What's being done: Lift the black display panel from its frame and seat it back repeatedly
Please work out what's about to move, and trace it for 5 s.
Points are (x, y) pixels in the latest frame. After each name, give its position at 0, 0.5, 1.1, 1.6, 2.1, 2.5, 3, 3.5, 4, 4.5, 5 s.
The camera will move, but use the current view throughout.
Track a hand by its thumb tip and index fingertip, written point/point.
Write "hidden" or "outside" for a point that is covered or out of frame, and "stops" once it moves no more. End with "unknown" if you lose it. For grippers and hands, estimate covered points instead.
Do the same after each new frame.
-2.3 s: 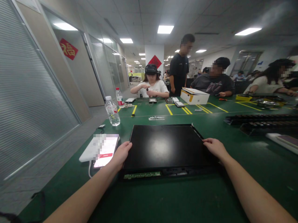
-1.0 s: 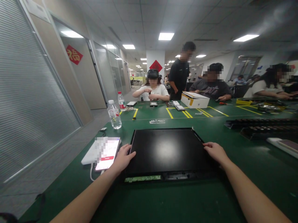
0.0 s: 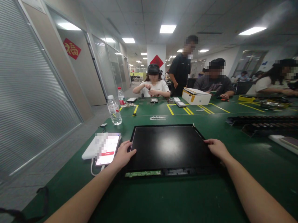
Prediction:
left hand: (135, 149)/(134, 145) (136, 150)/(135, 144) (136, 169)/(141, 154) (132, 171)/(142, 156) (132, 171)/(143, 158) (132, 170)/(143, 160) (132, 170)/(143, 164) (133, 168)/(143, 166) (133, 155)/(135, 149) (128, 154)/(134, 150) (127, 154)/(134, 151)

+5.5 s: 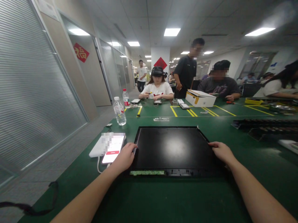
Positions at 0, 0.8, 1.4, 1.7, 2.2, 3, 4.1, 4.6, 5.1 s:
left hand: (132, 153)/(138, 147) (132, 148)/(136, 145) (137, 148)/(135, 140) (137, 149)/(135, 139) (137, 148)/(134, 139) (137, 149)/(134, 140) (141, 148)/(137, 140) (143, 150)/(141, 143) (142, 152)/(141, 144)

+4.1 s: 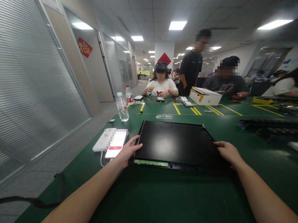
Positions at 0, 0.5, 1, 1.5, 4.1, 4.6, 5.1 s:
black display panel: (175, 141) (173, 143) (173, 143) (173, 142) (231, 131) stops
left hand: (143, 145)/(139, 136) (146, 146)/(143, 139) (145, 148)/(143, 140) (146, 142)/(144, 134) (147, 152)/(149, 144) (150, 162)/(153, 151) (152, 178)/(156, 154)
right hand: (218, 149)/(212, 144) (217, 148)/(211, 144) (216, 147)/(210, 144) (215, 146)/(210, 143) (244, 140)/(255, 144) (239, 143)/(245, 143) (236, 145)/(243, 144)

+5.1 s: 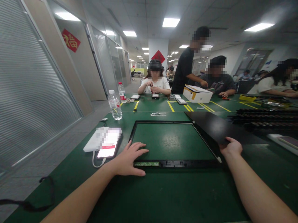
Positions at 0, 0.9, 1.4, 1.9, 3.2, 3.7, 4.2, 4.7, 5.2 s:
black display panel: (219, 127) (219, 127) (219, 127) (220, 126) (174, 133) (170, 133) (166, 133) (163, 133) (162, 135)
left hand: (145, 175)/(150, 151) (146, 175)/(149, 150) (146, 174)/(149, 150) (147, 176)/(149, 150) (132, 135)/(137, 134) (128, 135)/(129, 132) (132, 138)/(130, 131) stops
right hand: (224, 139)/(230, 137) (224, 139)/(230, 138) (224, 139)/(229, 137) (224, 134)/(229, 133) (216, 135)/(216, 135) (208, 136)/(202, 133) (205, 139)/(202, 133) (204, 136)/(202, 132) (204, 134)/(203, 133)

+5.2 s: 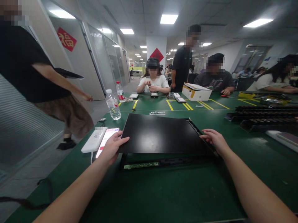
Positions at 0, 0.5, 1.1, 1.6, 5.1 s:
left hand: (131, 139)/(127, 132) (133, 141)/(129, 133) (134, 142)/(131, 135) (135, 141)/(132, 136) (136, 143)/(133, 137)

